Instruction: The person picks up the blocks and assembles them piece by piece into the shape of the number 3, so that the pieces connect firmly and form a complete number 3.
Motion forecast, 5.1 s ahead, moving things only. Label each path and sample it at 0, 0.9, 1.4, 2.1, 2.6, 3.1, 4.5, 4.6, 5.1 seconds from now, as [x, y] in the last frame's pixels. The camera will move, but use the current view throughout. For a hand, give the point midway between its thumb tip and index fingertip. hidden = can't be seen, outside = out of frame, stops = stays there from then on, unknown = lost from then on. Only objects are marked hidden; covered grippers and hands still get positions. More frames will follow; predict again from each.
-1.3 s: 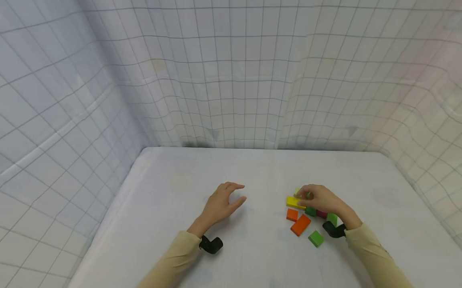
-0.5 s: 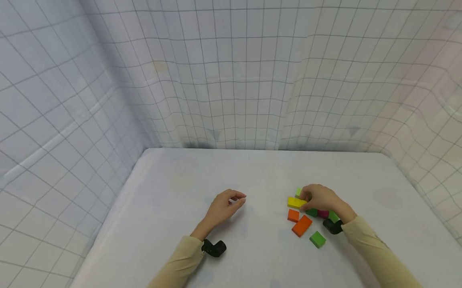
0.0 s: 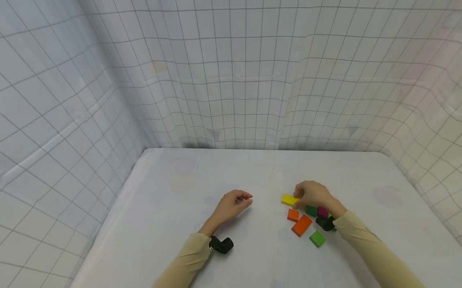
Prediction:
yellow rectangular block: [290, 201] [264, 201] [258, 201] stops
orange square block: [293, 215] [293, 215] [293, 215] [293, 215] [293, 215] [293, 215] [276, 203] stops
right hand: [286, 203] [261, 201] [255, 201] [253, 202] [276, 197] [285, 215] [268, 204] stops

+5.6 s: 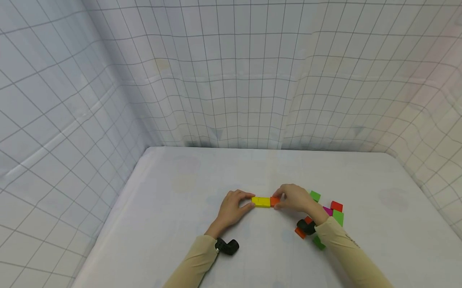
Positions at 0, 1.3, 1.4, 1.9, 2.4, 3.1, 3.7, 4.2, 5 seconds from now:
light green square block: hidden hidden hidden hidden [302, 192] [297, 192] [288, 191] [289, 192] [281, 190]
right hand: [266, 203] [265, 203] [265, 203] [283, 188] [295, 192] [290, 193] [279, 190] [282, 190] [274, 189]

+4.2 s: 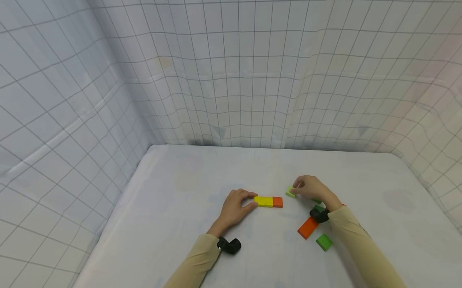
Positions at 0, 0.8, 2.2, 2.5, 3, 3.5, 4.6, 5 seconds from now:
light green square block: [292, 192] [284, 190] [281, 192] stops
right hand: [284, 190] [277, 189] [273, 192] [274, 192] [273, 191] [291, 186] [312, 198] [305, 198]

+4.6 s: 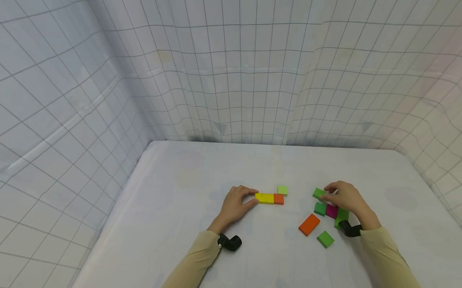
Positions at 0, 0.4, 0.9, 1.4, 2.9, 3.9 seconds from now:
green square block: [319, 194] [312, 193] [303, 198] [298, 201] [285, 211] [284, 209]
right hand: [314, 195] [307, 196] [297, 199] [293, 201] [280, 211] [278, 210]

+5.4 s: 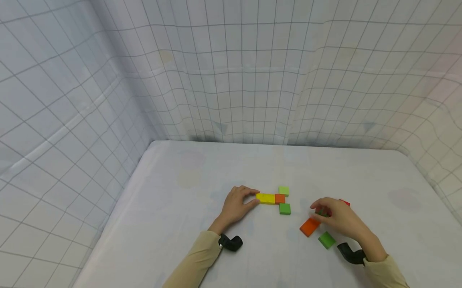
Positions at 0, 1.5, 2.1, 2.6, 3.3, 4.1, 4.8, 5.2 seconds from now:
green square block: [327, 240] [326, 239] [322, 241] [309, 239] [296, 230] [290, 227] [287, 223] [286, 223]
orange rectangular block: [310, 226] [320, 213] stops
right hand: [303, 214] [316, 238] [315, 246] [302, 244] [289, 235] [285, 233] [282, 229] [281, 228]

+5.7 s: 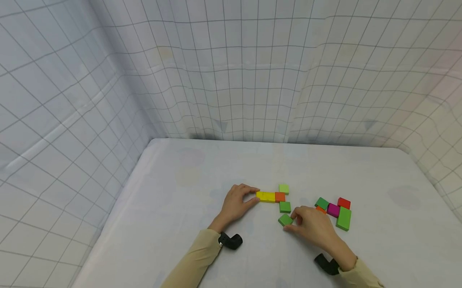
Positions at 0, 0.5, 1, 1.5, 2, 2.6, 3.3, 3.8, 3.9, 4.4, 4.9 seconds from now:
orange rectangular block: [321, 210] [321, 210] [321, 210] [321, 210] [316, 217] [317, 220] [316, 228] [311, 239] [307, 241] [298, 243] [290, 244]
right hand: [281, 225] [280, 224] [280, 224] [282, 222] [302, 220] [308, 221] [309, 228] [306, 239] [302, 242] [293, 245] [288, 247]

